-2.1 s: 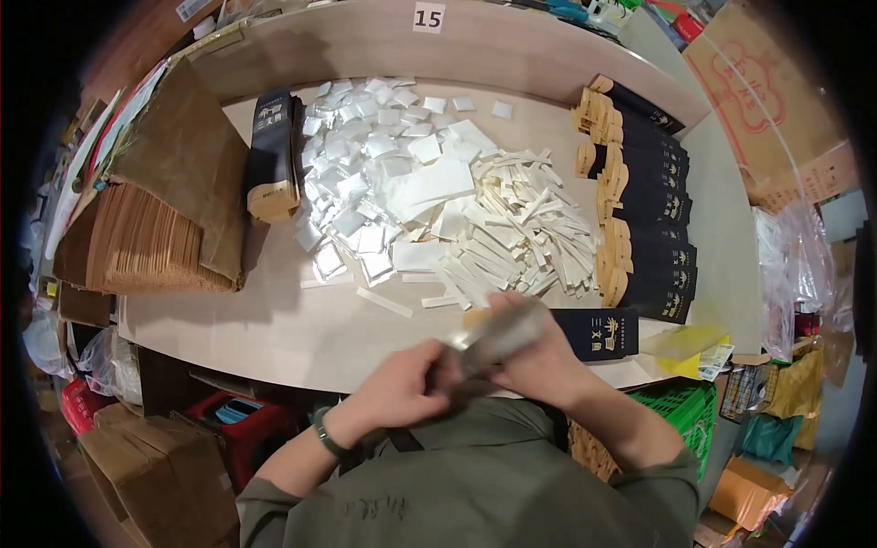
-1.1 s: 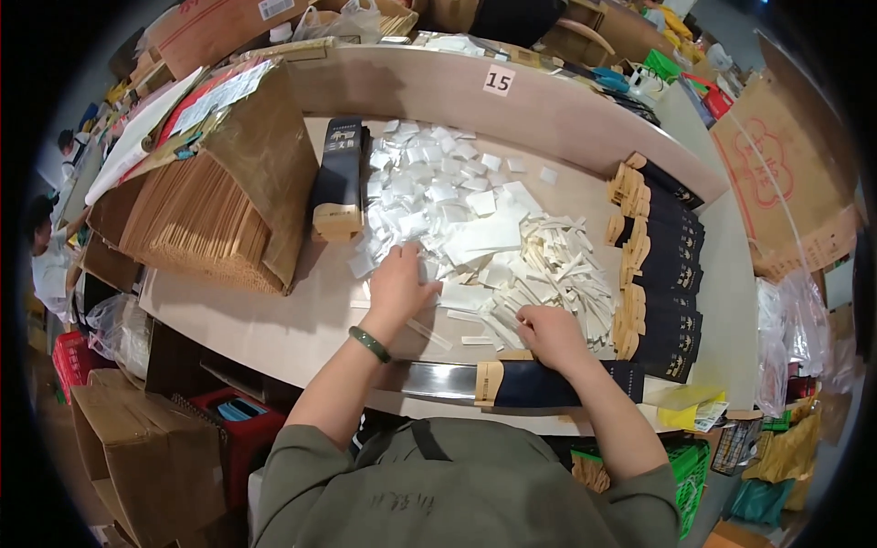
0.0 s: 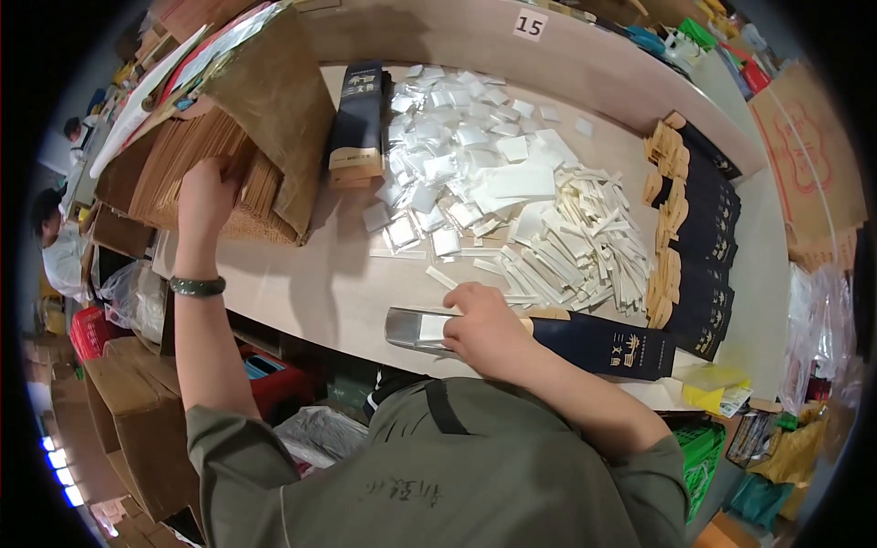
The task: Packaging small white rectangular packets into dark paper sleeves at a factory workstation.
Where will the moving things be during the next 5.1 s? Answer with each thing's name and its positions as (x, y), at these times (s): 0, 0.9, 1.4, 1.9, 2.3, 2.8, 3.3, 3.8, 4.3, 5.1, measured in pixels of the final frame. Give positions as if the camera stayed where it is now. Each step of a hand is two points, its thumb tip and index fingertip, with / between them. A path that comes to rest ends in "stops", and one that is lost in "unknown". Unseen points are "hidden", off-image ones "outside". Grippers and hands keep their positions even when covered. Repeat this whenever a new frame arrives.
shiny metal scoop: (428, 332) (428, 332) (481, 317) (576, 375) (490, 320) (443, 326) (443, 326) (443, 326) (442, 328) (443, 310)
navy paper sleeve with tan flap: hidden hidden hidden (623, 347) (614, 343) (563, 348) stops
white folded napkin: (436, 327) (460, 336) hidden hidden hidden hidden hidden hidden hidden hidden
white folded napkin: hidden hidden hidden hidden hidden hidden hidden (518, 165) (444, 277) (442, 308)
left hand: (235, 166)/(225, 159) (385, 322)/(384, 318) (471, 349)/(475, 296) (513, 408)/(525, 370) (447, 348)/(442, 313) (442, 281)/(441, 245) (446, 254)/(445, 227) (443, 242)/(440, 233) (431, 325)/(410, 289) (187, 187)/(192, 175)
right hand: (448, 336)/(458, 336) (498, 370)/(507, 343) (500, 357)/(495, 324) (559, 370)/(562, 335) (527, 336)/(542, 342) (503, 299)/(509, 296) (524, 185)/(524, 187) (527, 182)/(535, 180) (470, 280)/(474, 276) (475, 348)/(476, 322)

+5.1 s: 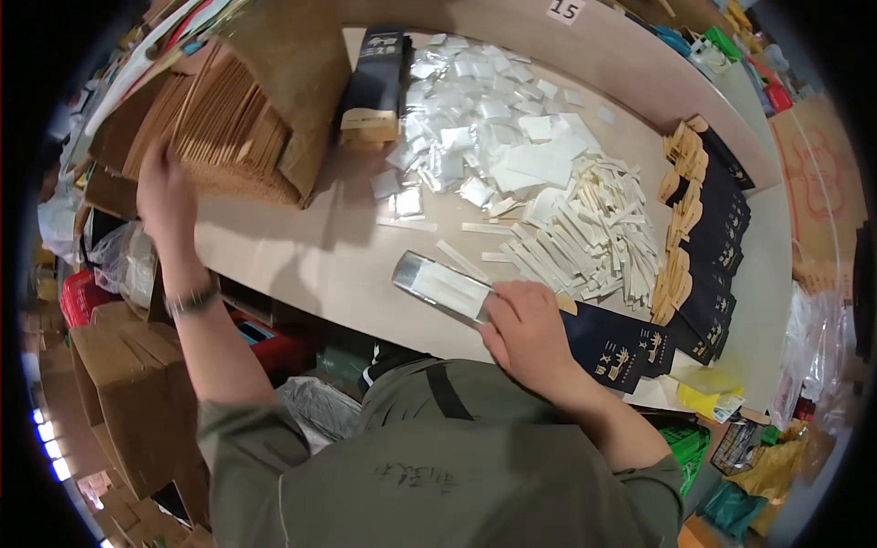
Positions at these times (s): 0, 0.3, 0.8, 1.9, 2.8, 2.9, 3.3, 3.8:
shiny metal scoop: (441, 286) (441, 286) (441, 286) (501, 294) (447, 311) stops
navy paper sleeve with tan flap: hidden hidden hidden (631, 338) (580, 331) stops
pair of wooden chopsticks: hidden (407, 294) (466, 279) hidden hidden hidden hidden hidden
white folded napkin: hidden hidden hidden hidden hidden hidden (538, 204) (450, 276)
left hand: (182, 150)/(187, 137) (332, 281)/(333, 276) (451, 285)/(445, 268) (447, 329)/(447, 295) (389, 207)/(398, 179) (387, 201)/(397, 172) (440, 321)/(452, 299) (223, 136)/(218, 134)
right hand: (481, 332)/(485, 305) (496, 349)/(511, 331) (493, 336)/(501, 303) (539, 327)/(552, 335) (570, 247)/(581, 245) (570, 247)/(579, 243) (551, 208)/(554, 203) (486, 287)/(487, 282)

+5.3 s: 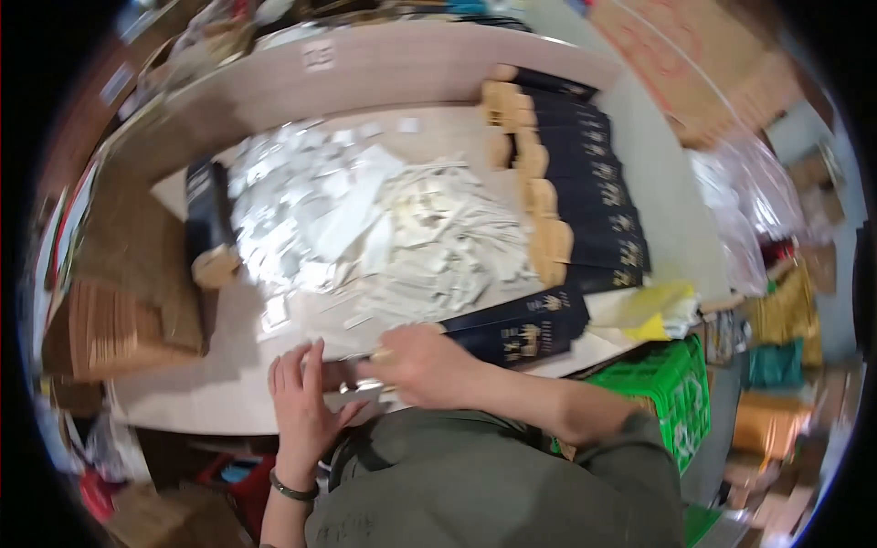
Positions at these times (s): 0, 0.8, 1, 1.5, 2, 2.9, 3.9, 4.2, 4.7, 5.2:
shiny metal scoop: (345, 379) (387, 351) (380, 385) (371, 375) (354, 370) stops
navy paper sleeve with tan flap: hidden (515, 326) (511, 324) (481, 343) stops
left hand: (360, 403)/(340, 352) (364, 395)/(344, 365) (353, 418)/(336, 378) (365, 385)/(337, 330) (331, 344)/(327, 317) (372, 297)/(367, 277) (376, 262)/(350, 228) (355, 315)/(305, 264) (282, 322)/(265, 302) (273, 316)/(263, 317)
right hand: (397, 380)/(385, 365) (419, 358)/(440, 356) (416, 357)/(429, 355) (446, 243)/(467, 226) (489, 236)/(493, 238) (480, 225)/(486, 228) (439, 238)/(439, 227) (450, 243)/(452, 236) (424, 289)/(429, 284) (382, 274)/(392, 274)

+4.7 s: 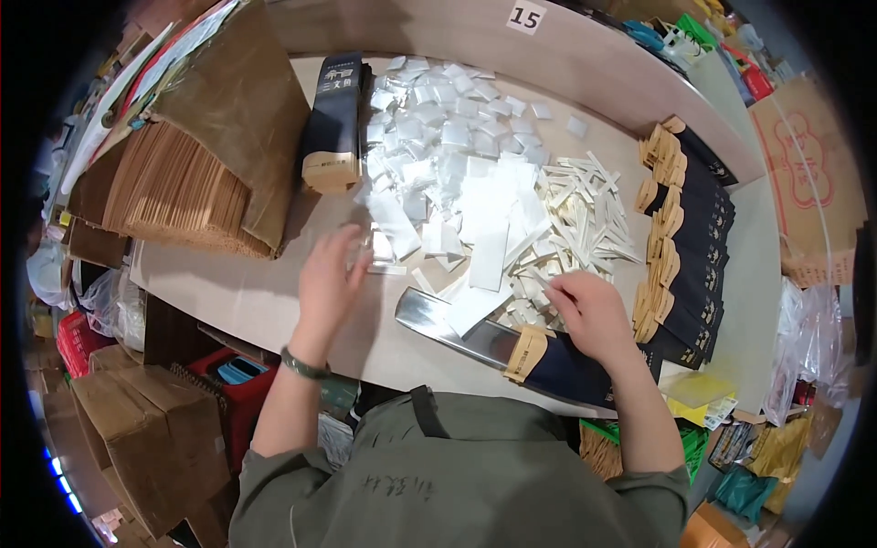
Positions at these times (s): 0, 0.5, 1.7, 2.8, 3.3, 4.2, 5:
shiny metal scoop: (452, 329) (452, 329) (452, 329) (452, 329) (452, 329) (551, 381) (425, 342)
pair of wooden chopsticks: hidden hidden hidden (401, 343) (451, 327) hidden hidden
white folded napkin: hidden (517, 248) (516, 307) (447, 342) (447, 342) hidden hidden
small white square packet: (366, 249) (356, 252) hidden (390, 332) hidden hidden hidden
left hand: (382, 262)/(372, 234) (367, 249)/(354, 246) (428, 352)/(433, 325) (324, 338)/(328, 339) (434, 334)/(434, 319) (478, 405)/(490, 373) (435, 271)/(445, 239)
right hand: (546, 295)/(550, 291) (519, 264)/(525, 268) (524, 323)/(523, 317) (502, 388)/(519, 368) (487, 376)/(495, 351) (515, 378)/(524, 358) (543, 286)/(546, 282)

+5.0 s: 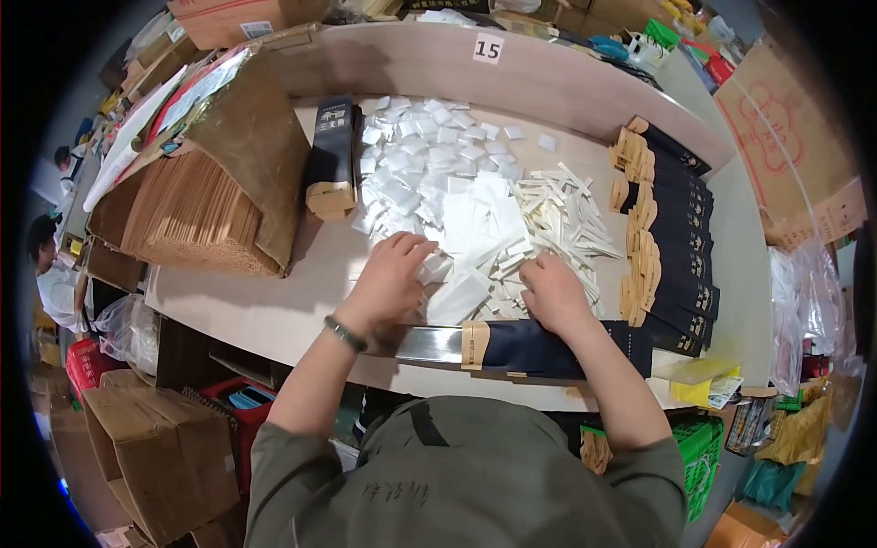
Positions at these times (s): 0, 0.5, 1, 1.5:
white folded napkin: hidden (449, 289) (516, 316) (475, 304)
left hand: (424, 282)/(431, 253) (431, 290)/(432, 285) (395, 209)/(402, 200) (427, 350)/(433, 322)
right hand: (524, 288)/(526, 284) (460, 294)/(469, 278) (523, 318)/(526, 315) (483, 304)/(476, 303)

